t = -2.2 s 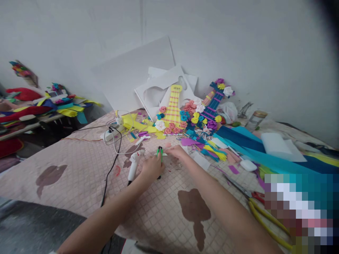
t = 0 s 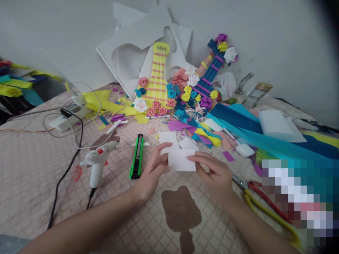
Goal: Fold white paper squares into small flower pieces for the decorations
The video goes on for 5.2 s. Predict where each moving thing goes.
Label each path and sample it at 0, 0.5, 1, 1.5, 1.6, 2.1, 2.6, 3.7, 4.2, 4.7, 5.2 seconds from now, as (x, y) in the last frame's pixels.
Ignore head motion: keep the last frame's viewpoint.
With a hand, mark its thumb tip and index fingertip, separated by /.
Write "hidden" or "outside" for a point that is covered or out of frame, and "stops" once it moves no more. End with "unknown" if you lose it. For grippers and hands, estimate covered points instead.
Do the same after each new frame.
left hand: (172, 166)/(173, 148) (177, 167)/(176, 161) (175, 164)/(175, 161) (173, 161)/(171, 163) (174, 161)/(171, 163) (182, 169)/(174, 151) (179, 164)/(177, 160) (181, 169)/(179, 162) (180, 167)/(180, 165) (180, 168)/(179, 164) (179, 166)/(178, 163)
right hand: (196, 162)/(187, 160) (196, 164)/(191, 157) (193, 167)/(190, 163) (191, 162)/(191, 159) (190, 162)/(191, 158) (188, 163)/(190, 161) (186, 164)/(189, 154) (188, 161)/(191, 157) (185, 164)/(186, 153) (183, 167)/(185, 153) (188, 160)/(191, 151)

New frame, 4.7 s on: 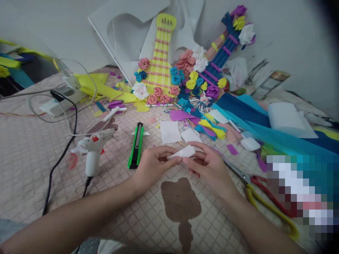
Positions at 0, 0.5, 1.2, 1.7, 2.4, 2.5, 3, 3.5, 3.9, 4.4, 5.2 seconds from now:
left hand: (183, 160)/(182, 155) (181, 158)/(179, 155) (181, 158)/(178, 154) (187, 161)/(185, 162) (182, 158)/(178, 166) (182, 157)/(179, 165) (185, 159)/(182, 157) (185, 160)/(183, 166) (185, 161)/(183, 164) (186, 163)/(185, 163) (186, 165)/(184, 176)
right hand: (186, 159)/(188, 145) (192, 152)/(194, 143) (192, 151)/(194, 141) (190, 154)/(192, 144) (196, 149)/(199, 142) (198, 148)/(201, 141) (197, 149)/(200, 141) (196, 149)/(198, 143) (189, 155)/(191, 144) (187, 157)/(191, 144) (192, 151)/(193, 141)

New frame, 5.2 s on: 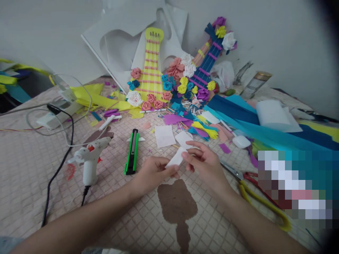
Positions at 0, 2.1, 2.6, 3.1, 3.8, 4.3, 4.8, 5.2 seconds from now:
white paper square: (177, 157) (177, 157) (175, 158) (178, 156) (179, 174) (180, 169) (177, 165) (181, 170)
left hand: (179, 167)/(178, 178) (180, 169)/(180, 175) (179, 167)/(178, 173) (176, 167)/(169, 175) (177, 168)/(180, 172) (177, 172)/(177, 176) (173, 168)/(170, 174) (176, 170)/(177, 167)

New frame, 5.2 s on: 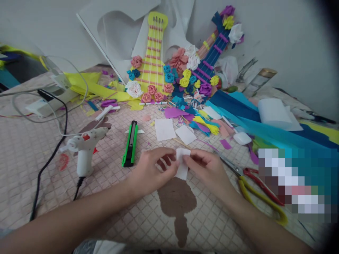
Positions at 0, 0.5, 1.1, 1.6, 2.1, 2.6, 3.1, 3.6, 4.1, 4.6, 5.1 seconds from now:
white paper square: (182, 163) (178, 165) (177, 165) (176, 165) (175, 165) (175, 166) (177, 170) (177, 170) (176, 170) (175, 168) (175, 167)
left hand: (177, 163)/(178, 160) (179, 159)/(182, 163) (180, 160)/(180, 165) (179, 160)/(181, 165) (179, 160)/(179, 168) (179, 161)/(178, 169) (183, 165)/(181, 173) (182, 165)/(178, 176) (180, 166)/(177, 175) (180, 163)/(176, 173) (179, 162)/(175, 171)

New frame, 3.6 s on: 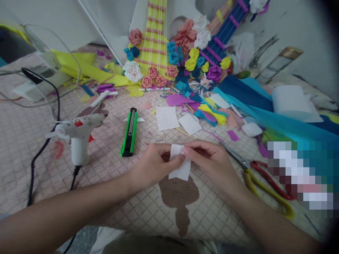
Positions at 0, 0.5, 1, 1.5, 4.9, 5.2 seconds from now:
white paper square: (180, 162) (179, 162) (178, 159) (177, 159) (176, 157) (176, 156)
left hand: (185, 157)/(181, 168) (184, 158)/(179, 167) (184, 155)/(179, 165) (183, 153)/(178, 163) (181, 152)/(178, 159) (181, 150)/(175, 159)

